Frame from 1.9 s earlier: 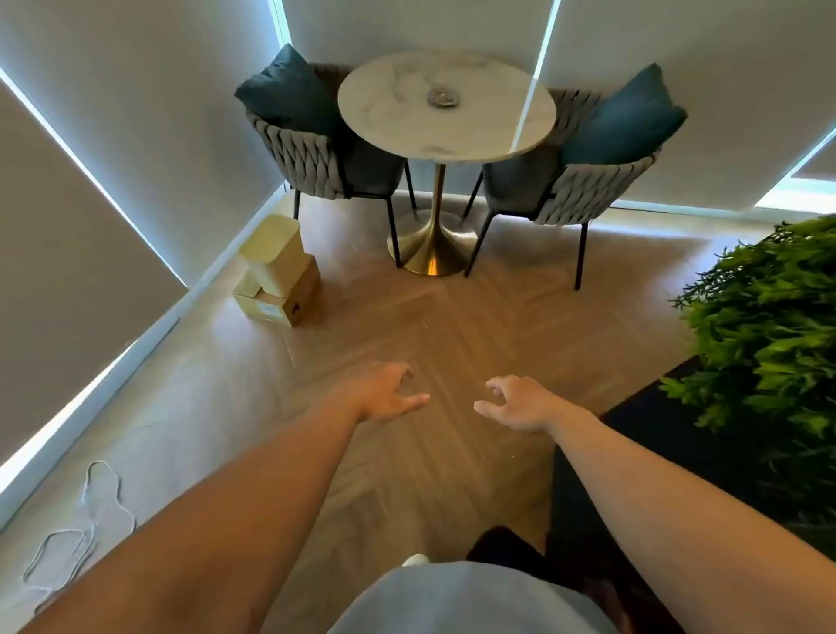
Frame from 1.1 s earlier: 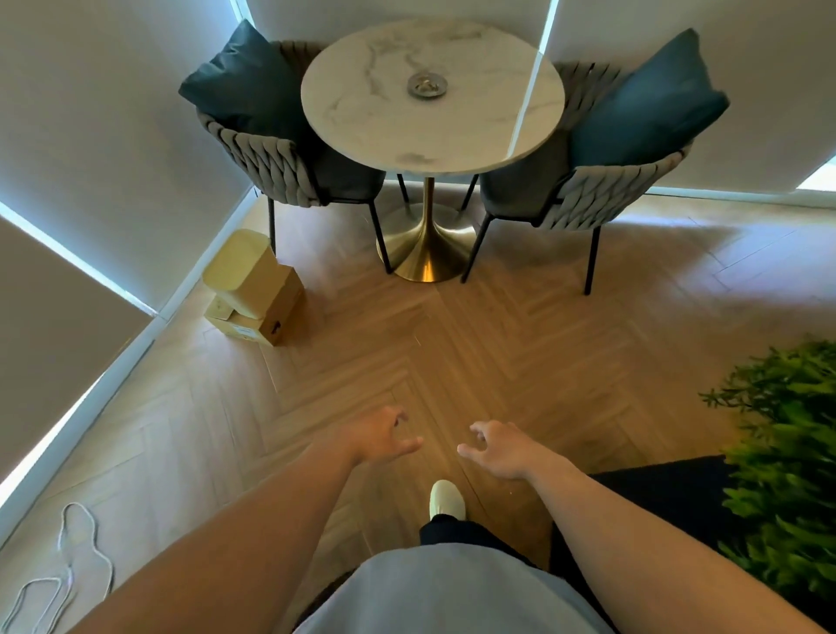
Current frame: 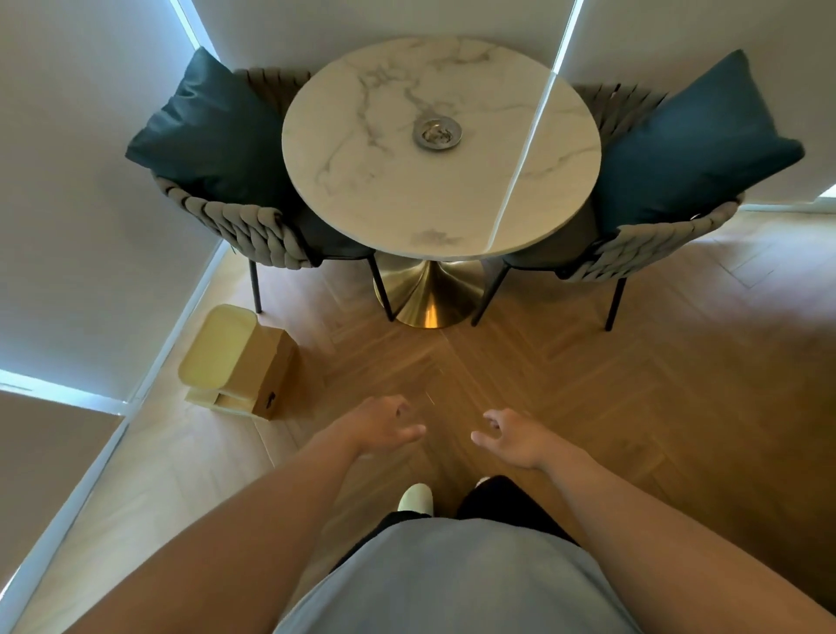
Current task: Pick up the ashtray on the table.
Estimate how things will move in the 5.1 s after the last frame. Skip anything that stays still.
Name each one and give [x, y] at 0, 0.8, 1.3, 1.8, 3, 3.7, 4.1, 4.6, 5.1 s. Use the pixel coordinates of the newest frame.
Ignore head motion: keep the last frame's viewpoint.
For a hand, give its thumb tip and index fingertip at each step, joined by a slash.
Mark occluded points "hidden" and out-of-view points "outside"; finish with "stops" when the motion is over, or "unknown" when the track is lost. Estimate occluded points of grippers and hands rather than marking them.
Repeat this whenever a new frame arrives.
round metal ashtray: [436, 133] [436, 133] [436, 133] [436, 133] [437, 133] [436, 135] [434, 136] [438, 165] [447, 189]
left hand: [424, 430]/[407, 407] [472, 283]/[451, 280] [465, 222]/[447, 224] [430, 155]/[419, 155] [430, 143]/[421, 117] [431, 146]/[422, 119] [428, 149]/[418, 120] [428, 178]/[421, 148] [441, 205]/[430, 171]
right hand: [471, 432]/[484, 411] [495, 291]/[501, 283] [489, 231]/[494, 227] [455, 159]/[468, 164] [450, 143]/[452, 118] [448, 150]/[449, 119] [446, 151]/[447, 116] [448, 183]/[452, 147] [460, 213]/[461, 167]

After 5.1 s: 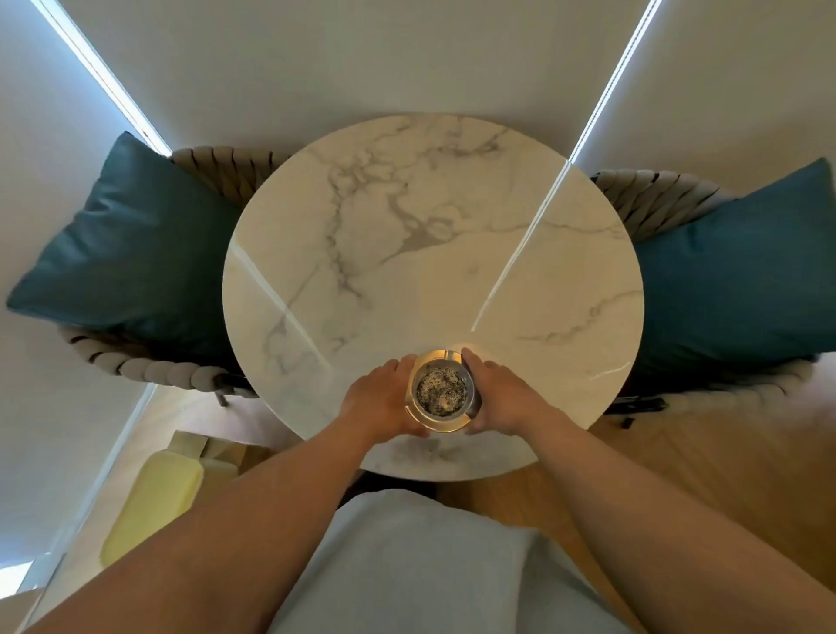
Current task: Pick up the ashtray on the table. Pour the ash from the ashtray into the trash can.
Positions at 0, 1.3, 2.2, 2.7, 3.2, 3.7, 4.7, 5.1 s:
round metal ashtray: [441, 390] [279, 543] [25, 611] [25, 570] [50, 537] [99, 533] [157, 503] [156, 502]
left hand: [434, 434]/[419, 365] [285, 613]/[237, 522] outside [52, 598]/outside [78, 557]/outside [119, 554]/[55, 559] [165, 547]/[88, 545] [167, 554]/[85, 551]
right hand: [461, 436]/[462, 350] [317, 588]/[291, 504] [63, 606]/[17, 566] [71, 538]/[68, 527] [83, 510]/[85, 508] [124, 513]/[132, 509] [173, 487]/[174, 487] [172, 486]/[172, 484]

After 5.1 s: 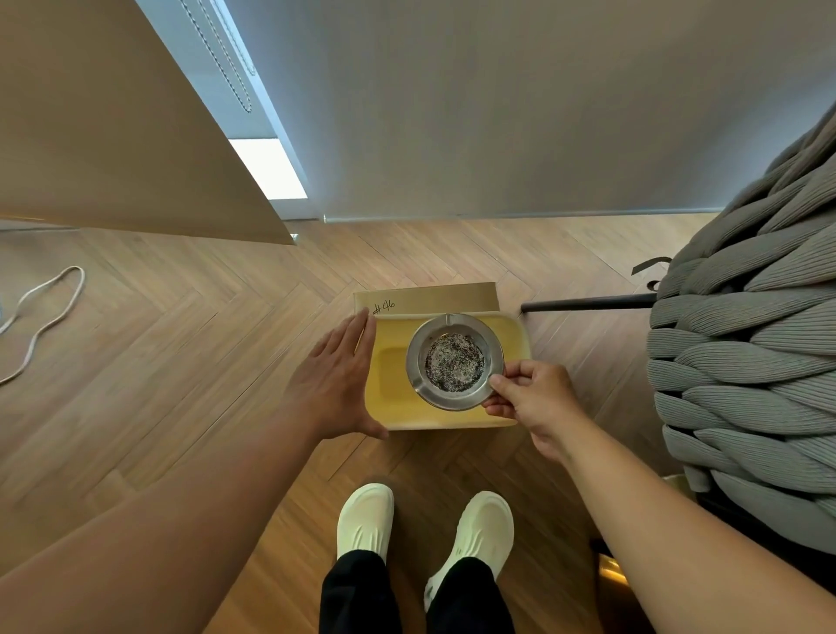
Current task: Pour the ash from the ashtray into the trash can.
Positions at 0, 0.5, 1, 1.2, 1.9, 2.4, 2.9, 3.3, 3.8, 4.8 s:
round metal ashtray: [455, 362] [452, 340] [449, 359] [448, 359] [435, 373] [457, 356] [452, 365] [440, 371] [442, 368] [453, 365]
left hand: [397, 436]/[372, 307] [395, 433]/[372, 307] [393, 433]/[372, 307] [395, 432]/[373, 307] [399, 434]/[374, 309] [410, 417]/[388, 316] [422, 419]/[400, 327] [430, 420]/[404, 327] [431, 411]/[413, 331] [444, 408]/[423, 322]
right hand: [490, 381]/[491, 378] [486, 358]/[484, 361] [497, 385]/[488, 379] [497, 384]/[489, 379] [482, 397]/[475, 389] [486, 382]/[485, 383] [487, 387]/[490, 383] [476, 387]/[477, 384] [471, 401]/[475, 324] [476, 404]/[480, 334]

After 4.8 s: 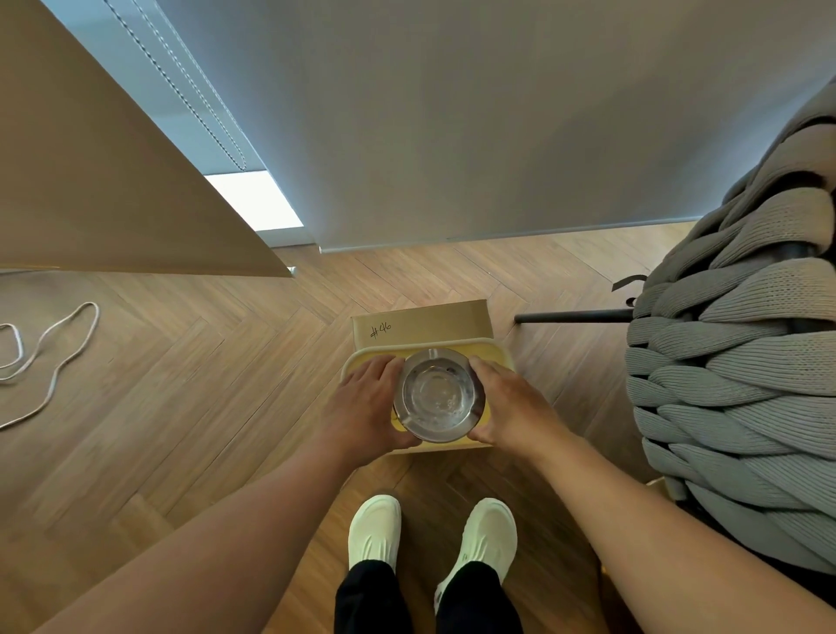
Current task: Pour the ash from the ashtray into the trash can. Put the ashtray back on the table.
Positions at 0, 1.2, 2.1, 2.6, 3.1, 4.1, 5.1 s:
round metal ashtray: [439, 395] outside hidden hidden hidden hidden hidden
left hand: [431, 436]/[410, 356] outside unknown
right hand: [462, 430]/[463, 364] outside unknown

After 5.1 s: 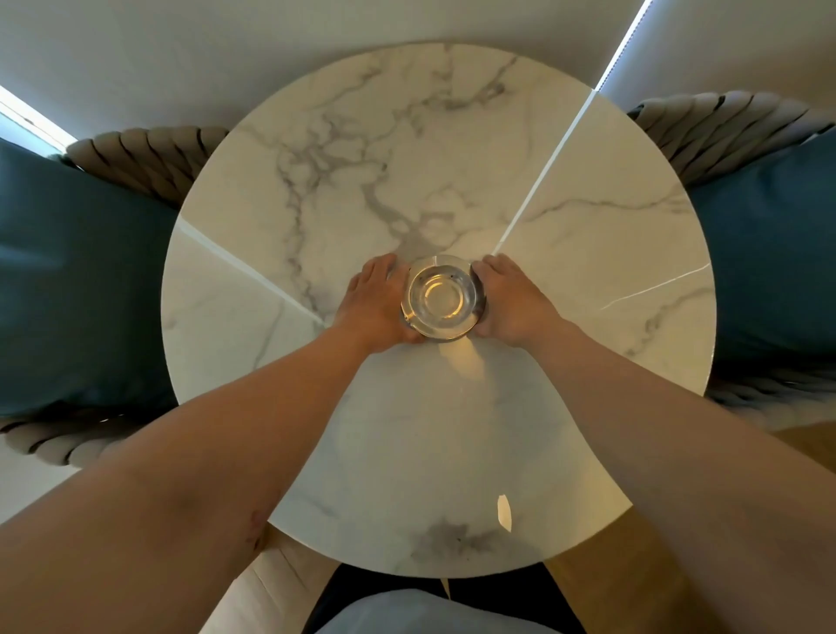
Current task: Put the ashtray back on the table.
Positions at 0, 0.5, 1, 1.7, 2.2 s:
round metal ashtray: [443, 298] [442, 296] [436, 294] [434, 279] [435, 275]
left hand: [429, 338]/[407, 266] [435, 343]/[408, 267] [428, 337]/[405, 264] [427, 322]/[400, 252] [429, 317]/[401, 248]
right hand: [466, 335]/[473, 280] [466, 341]/[474, 277] [453, 339]/[472, 276] [450, 323]/[467, 262] [450, 318]/[469, 260]

